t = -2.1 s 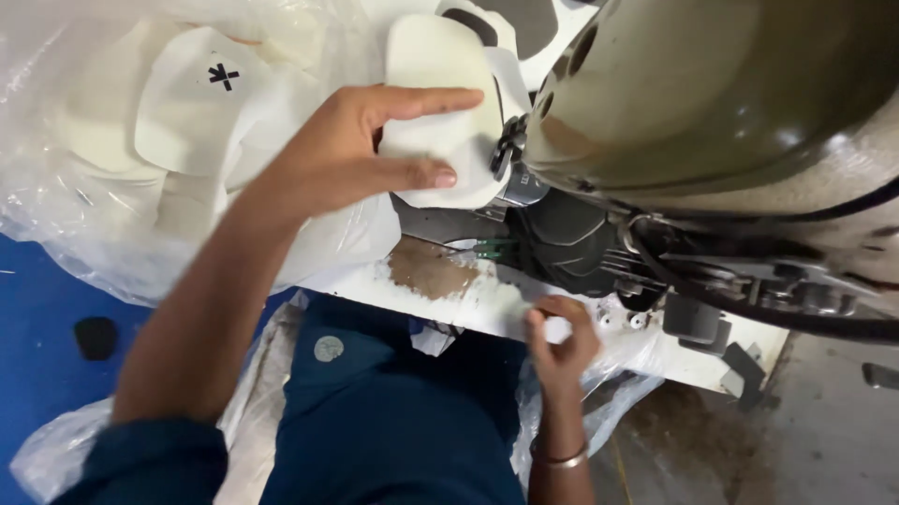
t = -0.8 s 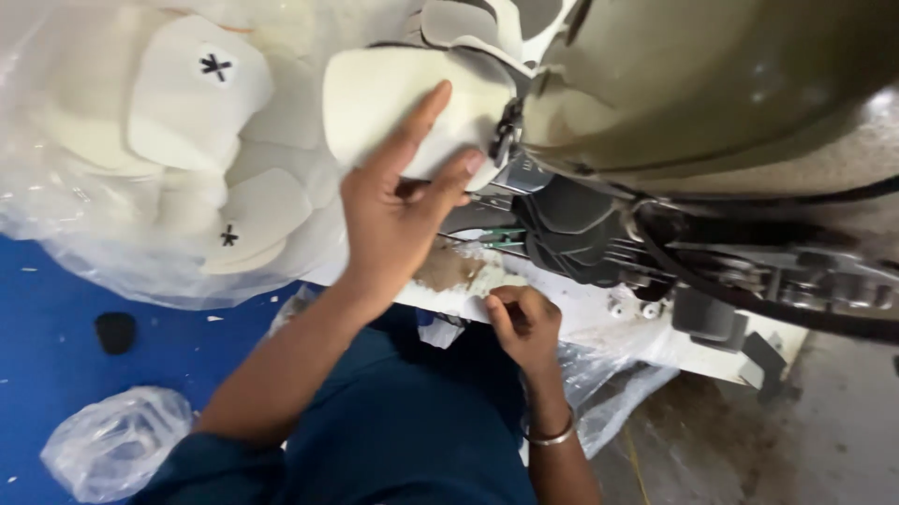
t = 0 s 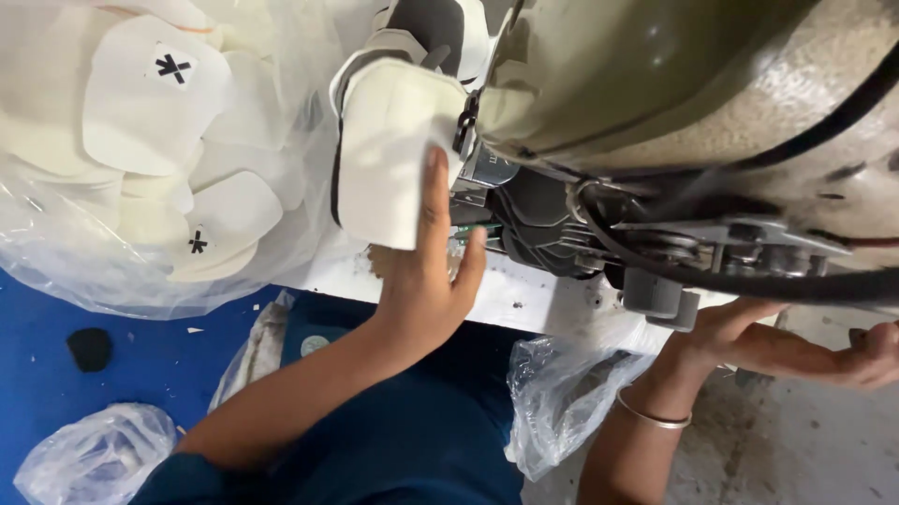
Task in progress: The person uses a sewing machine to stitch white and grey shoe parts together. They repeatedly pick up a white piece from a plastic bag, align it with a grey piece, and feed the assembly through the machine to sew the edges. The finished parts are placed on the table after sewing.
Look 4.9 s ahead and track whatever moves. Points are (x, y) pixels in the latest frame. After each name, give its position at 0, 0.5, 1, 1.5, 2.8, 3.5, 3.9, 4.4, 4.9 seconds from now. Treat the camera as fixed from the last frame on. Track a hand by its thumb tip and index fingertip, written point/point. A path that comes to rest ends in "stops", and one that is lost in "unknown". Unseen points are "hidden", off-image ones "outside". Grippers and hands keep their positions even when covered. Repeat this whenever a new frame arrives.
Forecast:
white and grey layered shoe part: (398, 151) (406, 110) (397, 110) stops
white shoe piece: (235, 213) (235, 213) (235, 213) (235, 213) (345, 369) (397, 328) (390, 336) (387, 337) (417, 253)
dark grey shoe piece: hidden hidden (534, 225) (464, 318) (420, 334) (443, 333) (389, 279) (386, 243) (383, 198)
left hand: (478, 234)/(428, 156) (397, 182)/(384, 146) (502, 243)/(509, 213) (456, 336)/(465, 307) (332, 362)/(332, 329) (379, 336)/(395, 313) (372, 336)/(380, 308) (371, 358)/(321, 276) (453, 307)/(452, 270)
right hand: (783, 294)/(884, 332) (644, 260)/(676, 258) (555, 198)/(562, 185) (456, 355)/(462, 340) (434, 383)/(432, 345) (440, 369)/(438, 358) (443, 363)/(455, 358) (442, 368)/(448, 344) (493, 285)/(507, 260)

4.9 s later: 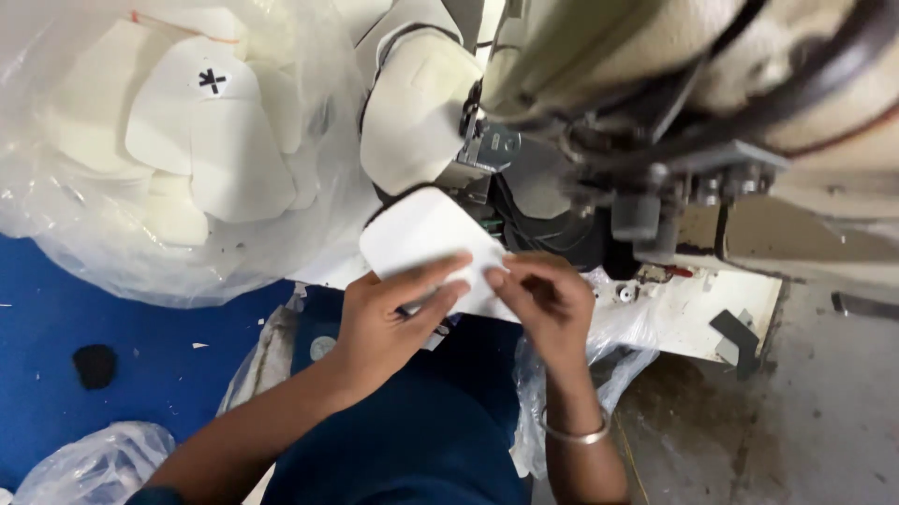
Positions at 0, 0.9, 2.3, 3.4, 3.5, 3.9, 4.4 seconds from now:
white shoe piece: (428, 250) (417, 108) (400, 97) (421, 134) (423, 119) (429, 98) (429, 98)
dark grey shoe piece: (400, 198) hidden (447, 42) (433, 44) (430, 32) hidden hidden
dark grey shoe piece: hidden hidden hidden hidden hidden (546, 193) (619, 227)
left hand: (463, 294)/(463, 260) (419, 170)/(450, 105) (458, 131)/(442, 90) (500, 206)/(446, 133) (486, 188)/(450, 122) (420, 198)/(415, 157) (251, 190)/(163, 146)
right hand: (497, 280)/(510, 256) (759, 289)/(842, 315) (500, 271)/(503, 274) (780, 282)/(852, 301) (767, 287)/(832, 303) (532, 215)/(560, 177) (614, 229)/(625, 223)

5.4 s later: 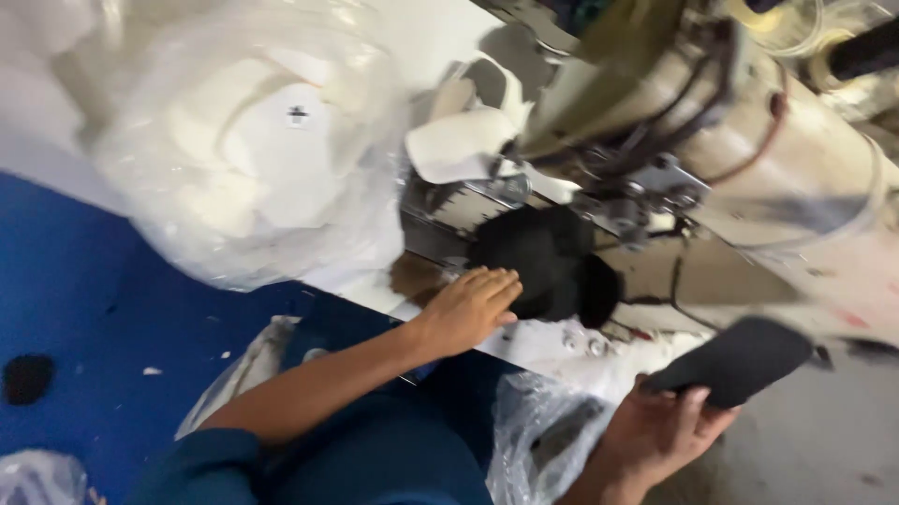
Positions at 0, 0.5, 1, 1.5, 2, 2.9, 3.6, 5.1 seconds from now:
white shoe piece: (295, 171) (295, 171) (286, 186) (290, 221) (421, 328) (403, 332) (410, 324) (454, 131)
dark grey shoe piece: (730, 362) (450, 338) (439, 340) (434, 338) (412, 386) (414, 284) (435, 286) hidden
left hand: (503, 316)/(508, 278) (307, 215)/(243, 159) (303, 219)/(248, 165) (276, 235)/(263, 225) (401, 331)/(413, 331) (392, 334)/(390, 307) (398, 334)/(369, 274) (443, 182)/(470, 148)
right hand: (693, 391)/(714, 377) (460, 362)/(463, 336) (449, 362)/(449, 343) (442, 359)/(441, 338) (439, 358)/(430, 346) (446, 362)/(460, 354) (449, 369)/(457, 349) (707, 340)/(722, 343)

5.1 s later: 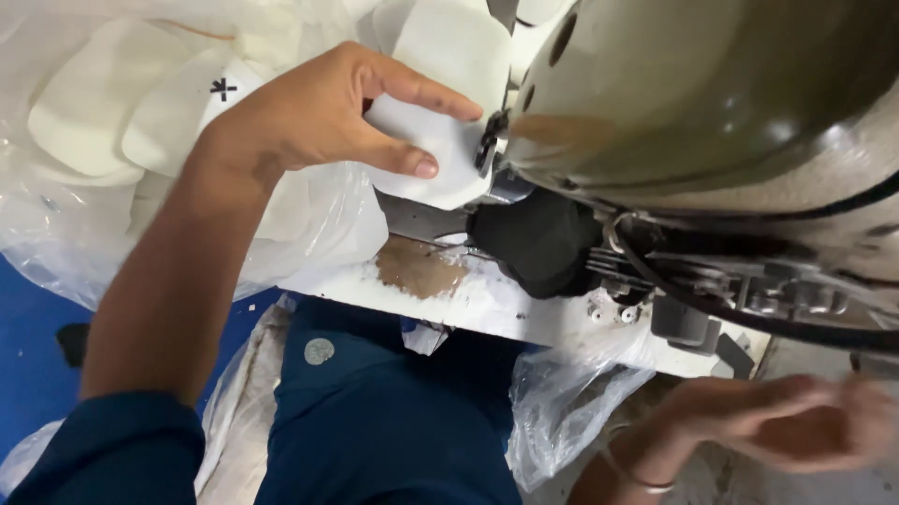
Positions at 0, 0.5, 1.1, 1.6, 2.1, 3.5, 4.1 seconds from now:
white shoe piece: (438, 105) (397, 111) (410, 118) (410, 145) (447, 167) (466, 173) (466, 173)
dark grey shoe piece: hidden hidden hidden hidden hidden (596, 228) (549, 272)
left hand: (430, 182)/(471, 118) (457, 185)/(441, 110) (466, 172)/(457, 115) (456, 191)/(444, 144) (504, 234)/(471, 163) (508, 279)/(510, 250) (512, 286)/(520, 273)
right hand: (814, 369)/(836, 370) (468, 305)/(478, 295) (478, 294)/(486, 291) (487, 300)/(494, 294) (800, 321)/outside (589, 211)/(602, 203) (557, 291)/(583, 264)

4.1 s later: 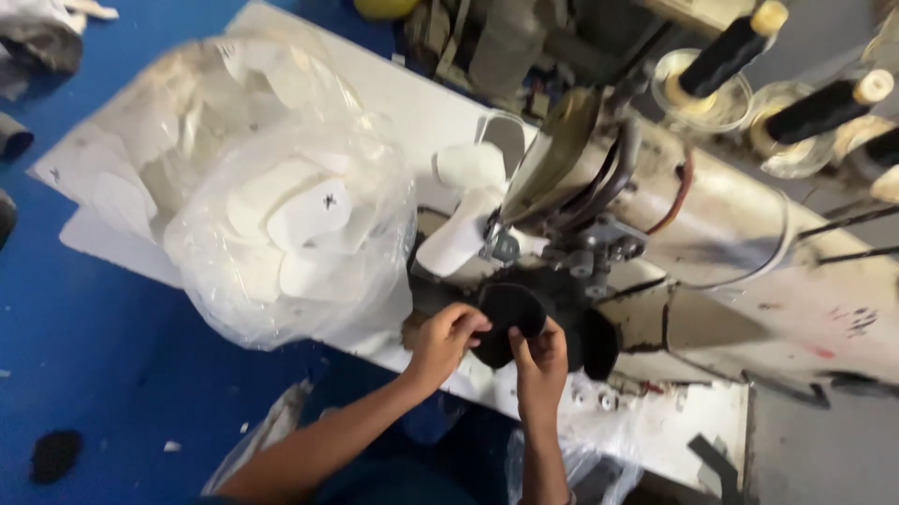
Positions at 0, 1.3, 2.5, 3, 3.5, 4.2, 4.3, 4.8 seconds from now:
dark grey shoe piece: (507, 320) (465, 423) (477, 413) (469, 399) (466, 408) (461, 423) (457, 420) (444, 417)
white piece with black asterisk: (309, 215) (309, 215) (334, 286) (259, 262) stops
white piece with black asterisk: hidden hidden hidden hidden (293, 266) (278, 211) stops
left hand: (483, 325)/(488, 320) (412, 388)/(420, 370) (335, 307)/(330, 295) (295, 274)/(253, 221) (267, 257)/(265, 213) (350, 304)/(313, 247) (331, 273)/(298, 234) (287, 241)/(268, 210)
right hand: (513, 334)/(529, 318) (479, 415)/(491, 385) (484, 419)/(510, 388) (484, 415)/(507, 394) unknown

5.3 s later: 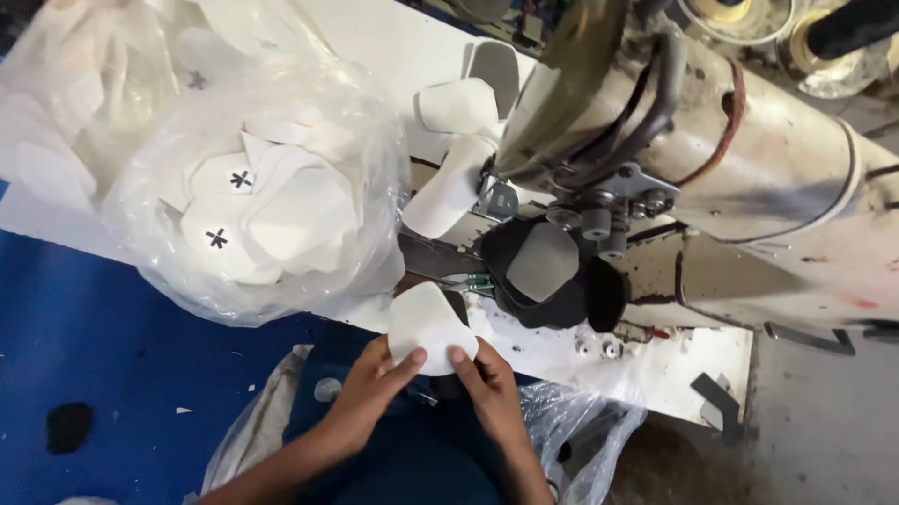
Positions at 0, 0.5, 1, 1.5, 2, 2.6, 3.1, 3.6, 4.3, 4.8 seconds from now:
dark grey shoe piece: (452, 311) (435, 301) (423, 296) (445, 312) (470, 318) (409, 149) hidden hidden hidden hidden
white shoe piece: (430, 328) (424, 343) (423, 340) (420, 345) (436, 335) (433, 192) (428, 157) (435, 151) (413, 156) (411, 166)
left hand: (421, 355)/(431, 346) (420, 330)/(416, 318) (419, 332)/(408, 316) (418, 338)/(402, 306) (447, 375)/(456, 358) (457, 219)/(452, 184) (432, 195)/(444, 172) (433, 186)/(452, 157) (438, 188)/(434, 154) (439, 192)/(436, 172)
right hand: (458, 350)/(447, 339) (450, 371)/(439, 369) (447, 378)/(467, 372) (453, 388)/(457, 363) (469, 381)/(476, 357) (474, 244)/(477, 228) (700, 298)/(732, 302) (689, 337)/(713, 346) (461, 304)/(468, 301) (460, 301)/(467, 299)

